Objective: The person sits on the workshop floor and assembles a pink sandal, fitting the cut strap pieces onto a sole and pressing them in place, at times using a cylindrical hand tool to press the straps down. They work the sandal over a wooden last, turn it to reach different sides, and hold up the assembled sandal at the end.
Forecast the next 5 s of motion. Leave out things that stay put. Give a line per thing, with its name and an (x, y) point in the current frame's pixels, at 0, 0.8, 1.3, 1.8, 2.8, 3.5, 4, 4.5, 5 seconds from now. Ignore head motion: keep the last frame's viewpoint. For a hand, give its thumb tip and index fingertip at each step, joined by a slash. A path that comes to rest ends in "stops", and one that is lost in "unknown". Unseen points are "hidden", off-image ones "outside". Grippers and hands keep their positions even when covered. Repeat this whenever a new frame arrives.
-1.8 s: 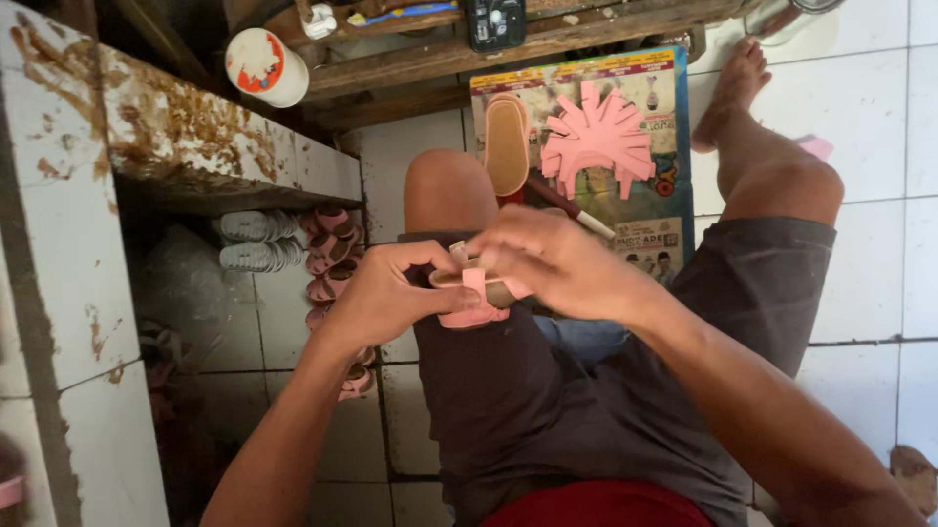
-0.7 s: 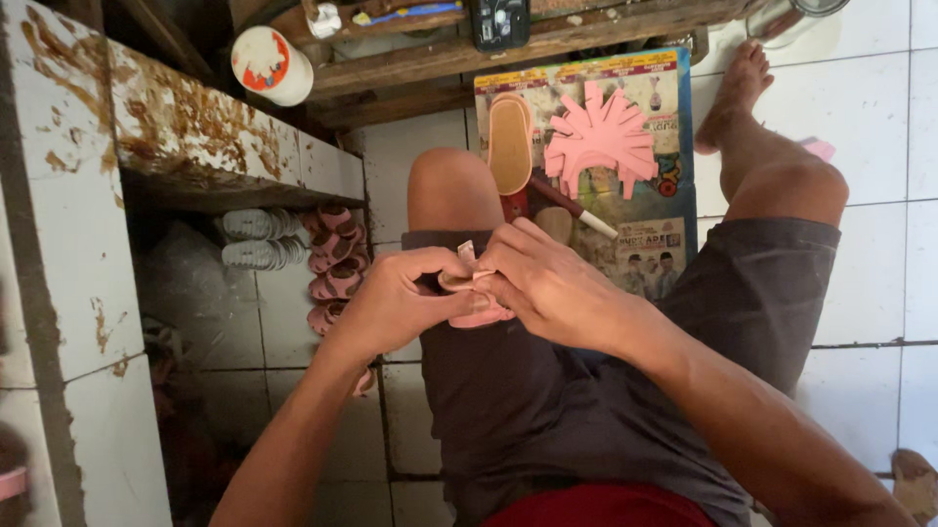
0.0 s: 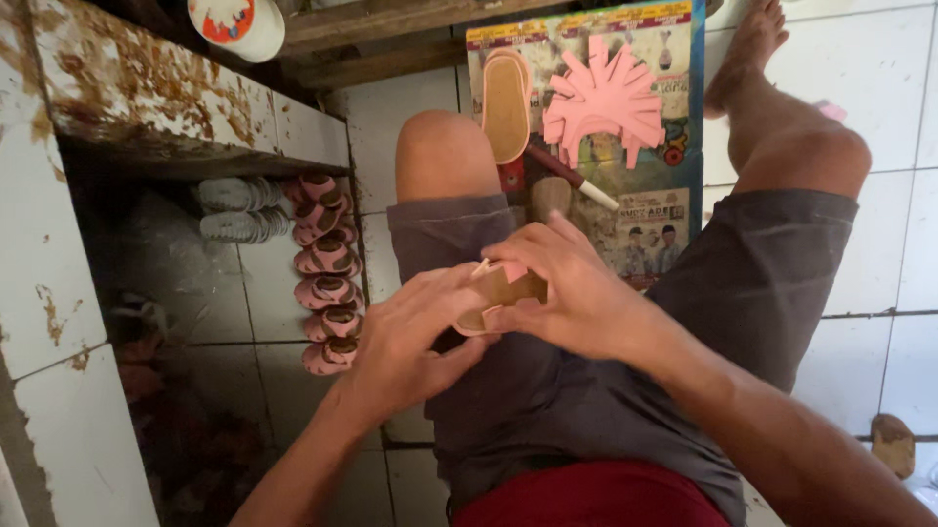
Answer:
pink sandal on wooden last: (498, 296) (526, 322) (589, 274) (648, 296) (533, 324) (436, 248) (516, 227) (733, 209) (725, 253)
left hand: (487, 334)/(485, 293) (497, 368)/(484, 345) (521, 352)/(580, 321) (596, 377)/(689, 359) (502, 359)/(489, 345) (433, 296)/(429, 263) (476, 295)/(447, 223) (686, 291)/(636, 163) (707, 325)/(676, 221)
right hand: (488, 323)/(492, 250) (506, 296)/(496, 286) (571, 197)/(551, 196) (630, 223)/(608, 234) (526, 302)/(492, 254) (480, 269)/(433, 219) (616, 152)/(616, 84) (775, 288)/(707, 185) (737, 329)/(714, 237)

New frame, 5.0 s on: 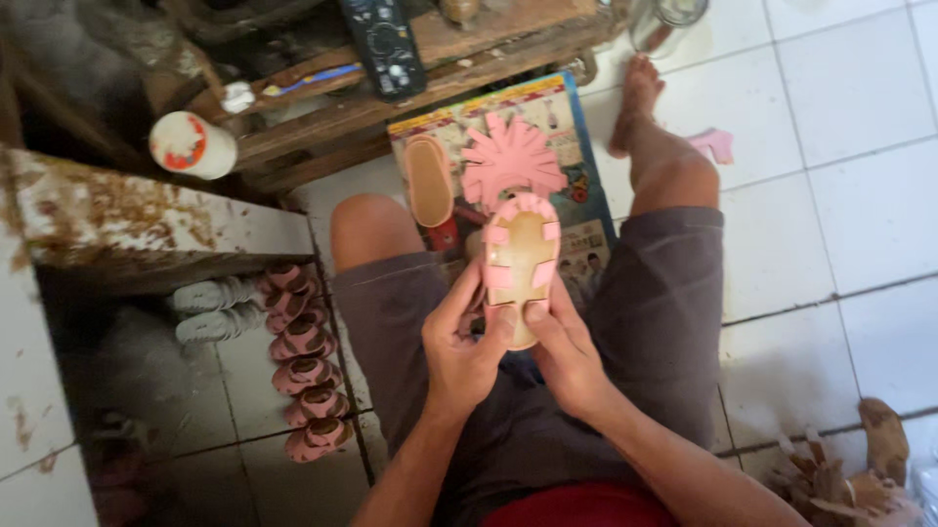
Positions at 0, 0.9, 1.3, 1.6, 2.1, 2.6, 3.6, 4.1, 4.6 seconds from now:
pink sandal on wooden last: (520, 266) (461, 275) (473, 283) (482, 286) (484, 289) (480, 275) (494, 280) (521, 377) (529, 397)
left hand: (512, 309)/(486, 254) (416, 249)/(469, 234) (433, 252)/(484, 242) (441, 270)/(486, 250) (450, 264)/(474, 251) (448, 272)/(446, 236) (490, 300)/(487, 243) (490, 352)/(515, 329) (518, 372)/(532, 365)
right hand: (536, 309)/(526, 258) (570, 300)/(563, 261) (531, 324)/(530, 290) (531, 327)/(535, 281) (538, 307)/(537, 254) (504, 334)/(525, 248) (523, 306)/(507, 257) (543, 344)/(524, 307) (545, 378)/(521, 341)

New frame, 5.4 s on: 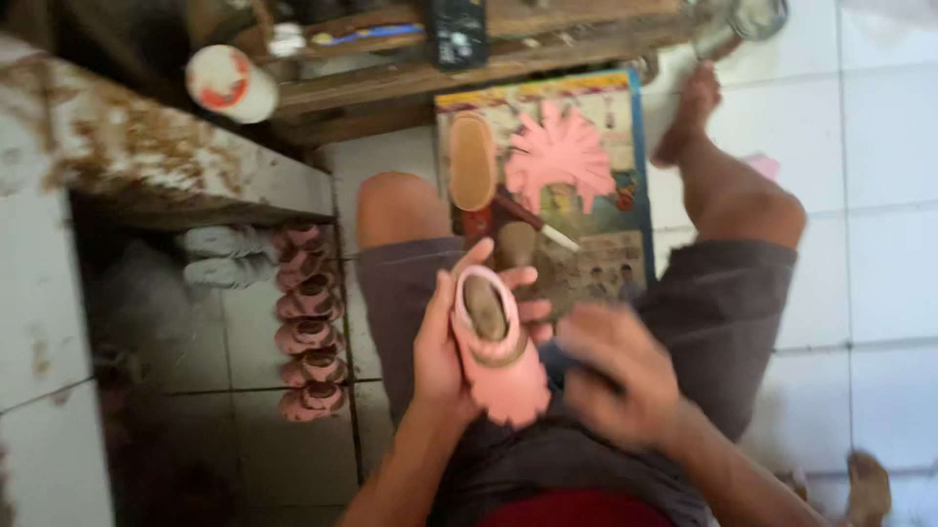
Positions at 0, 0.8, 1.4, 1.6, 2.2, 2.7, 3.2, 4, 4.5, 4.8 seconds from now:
pink sandal on wooden last: (498, 347) (363, 323) (364, 261) (367, 242) (359, 217) (363, 215) stops
maroon cylindrical hand tool: (536, 222) (514, 202) (506, 248) (438, 262) (385, 269) (398, 251) (381, 243) (421, 236) (372, 201) (404, 217)
left hand: (441, 276)/(500, 251) (335, 357)/(371, 276) (343, 239)/(326, 187) (351, 207)/(346, 176) (353, 187)/(349, 157) (358, 186)/(353, 156) (347, 181)/(352, 151) (351, 183)/(358, 156) (352, 184)/(361, 160) (343, 184)/(352, 159)
right hand: (580, 370)/(568, 334) (532, 227)/(538, 208) (535, 264)/(500, 254) (460, 284)/(449, 250) (431, 275)/(405, 247) (431, 263)/(409, 234) (416, 258)/(393, 223) (449, 251)/(437, 214) (415, 230)/(398, 200) (432, 235)/(417, 201)

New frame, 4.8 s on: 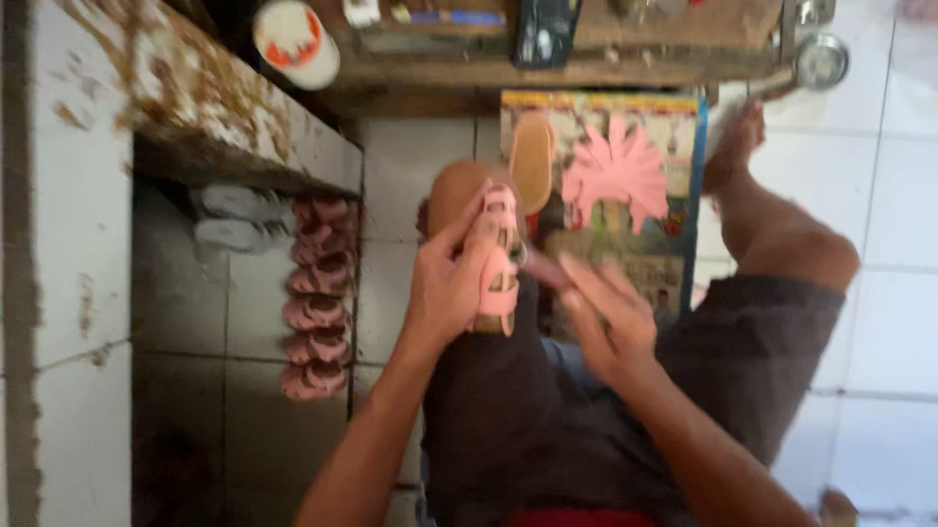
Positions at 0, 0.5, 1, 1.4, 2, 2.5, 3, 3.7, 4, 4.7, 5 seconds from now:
pink sandal on wooden last: (497, 261) (498, 267) (497, 276) (499, 307) (516, 312) (500, 300) (522, 294) (536, 297) (544, 299) (552, 334) (557, 325)
maroon cylindrical hand tool: (551, 274) (511, 253) (521, 274) (600, 278) (544, 306) (560, 288) (577, 305) (575, 299) (562, 312) (571, 314) (609, 306)
left hand: (484, 224)/(486, 195) (485, 223)/(498, 216) (482, 231)/(498, 216) (530, 337)/(505, 241) (544, 335)/(546, 251) (531, 328)/(539, 242) (544, 342)/(550, 250) (559, 346)/(566, 254) (553, 342)/(565, 257) (556, 354)/(576, 284) (562, 350)/(586, 281)
right hand: (567, 291)/(563, 257) (538, 281)/(534, 249) (543, 291)/(540, 261) (607, 305)/(603, 267) (580, 328)/(578, 299) (566, 302)/(557, 269) (586, 310)/(582, 278) (592, 312)/(582, 280) (597, 333)/(599, 306) (604, 334)/(599, 299) (626, 321)/(622, 280)

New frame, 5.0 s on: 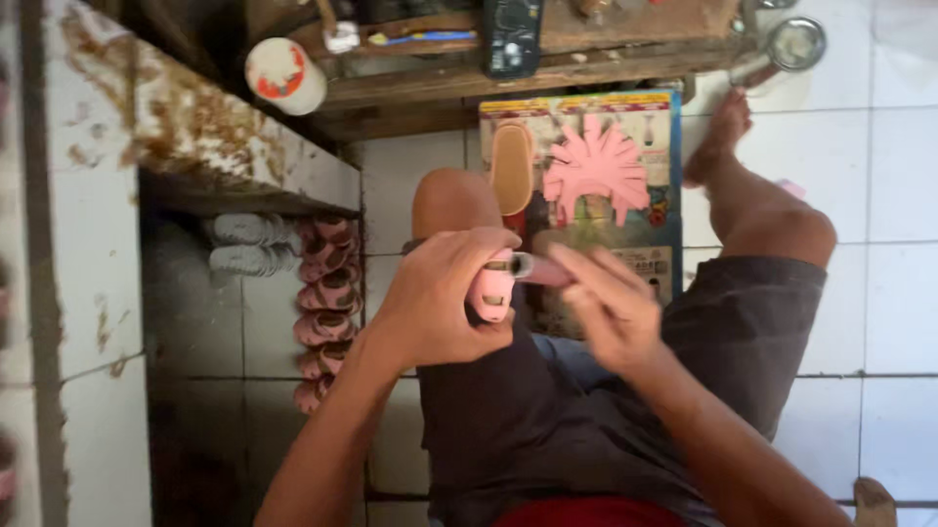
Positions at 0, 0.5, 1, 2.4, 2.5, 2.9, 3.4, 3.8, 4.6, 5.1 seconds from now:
pink sandal on wooden last: (492, 287) (575, 320) (495, 312) (509, 296) (501, 300) (461, 275) (434, 264) (440, 264) (449, 263) (450, 270)
maroon cylindrical hand tool: (553, 272) (570, 280) (589, 288) (548, 363) (569, 331) (576, 281) (529, 286) (530, 283) (511, 274) (499, 255)
left hand: (503, 312)/(511, 243) (606, 378)/(608, 299) (474, 272)/(488, 261) (495, 252)/(516, 250) (495, 252)/(517, 254) (440, 249)/(421, 212) (430, 239)/(400, 207) (438, 236)/(412, 202) (442, 231)/(430, 198) (446, 236)/(433, 202)
right hand: (569, 285)/(561, 247) (547, 285)/(535, 259) (594, 314)/(587, 312) (571, 371)/(568, 344) (590, 339)/(579, 313) (584, 305)/(580, 267) (535, 297)/(519, 268) (537, 288)/(524, 259) (522, 279)/(511, 248) (514, 259)/(500, 233)

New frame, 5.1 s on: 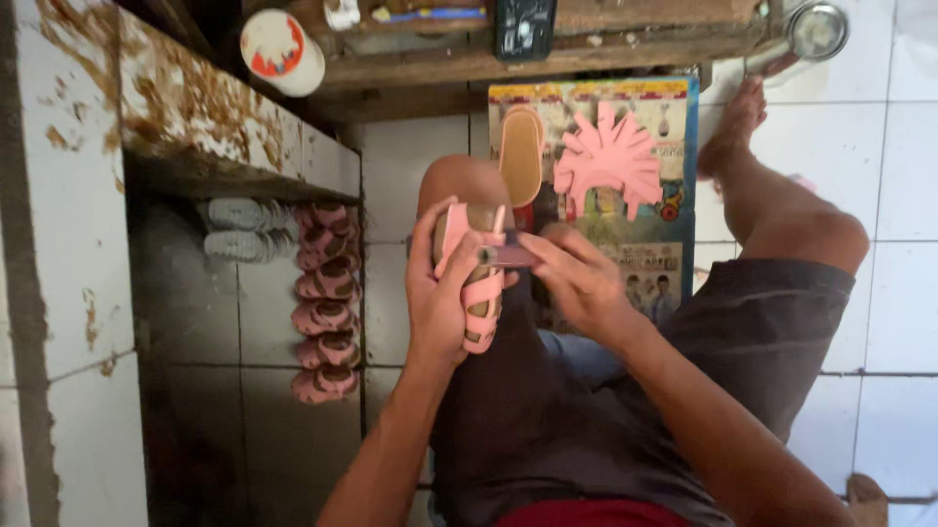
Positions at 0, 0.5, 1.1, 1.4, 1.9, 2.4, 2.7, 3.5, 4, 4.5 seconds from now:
pink sandal on wooden last: (473, 277) (472, 275) (476, 280) (509, 309) (640, 365) (645, 333) (632, 336) (685, 317) (636, 325) (677, 388)
maroon cylindrical hand tool: (520, 256) (554, 239) (545, 252) (583, 248) (623, 246) stops
left hand: (471, 240)/(455, 200) (472, 243)/(455, 203) (487, 252)/(467, 203) (520, 294)/(497, 229) (640, 432)/(684, 371) (637, 338)/(609, 262) (632, 319)/(612, 261) (599, 309)/(641, 278) (587, 301)/(617, 279) (632, 349)/(652, 348)
right hand: (542, 264)/(531, 236) (565, 247)/(554, 217) (555, 264)/(547, 233) (591, 263)/(595, 247) (646, 308)/(588, 308) (644, 421)/(695, 328) (662, 401)/(680, 335) (762, 392)/(665, 294) (648, 432)/(713, 296) (702, 349)/(672, 322)

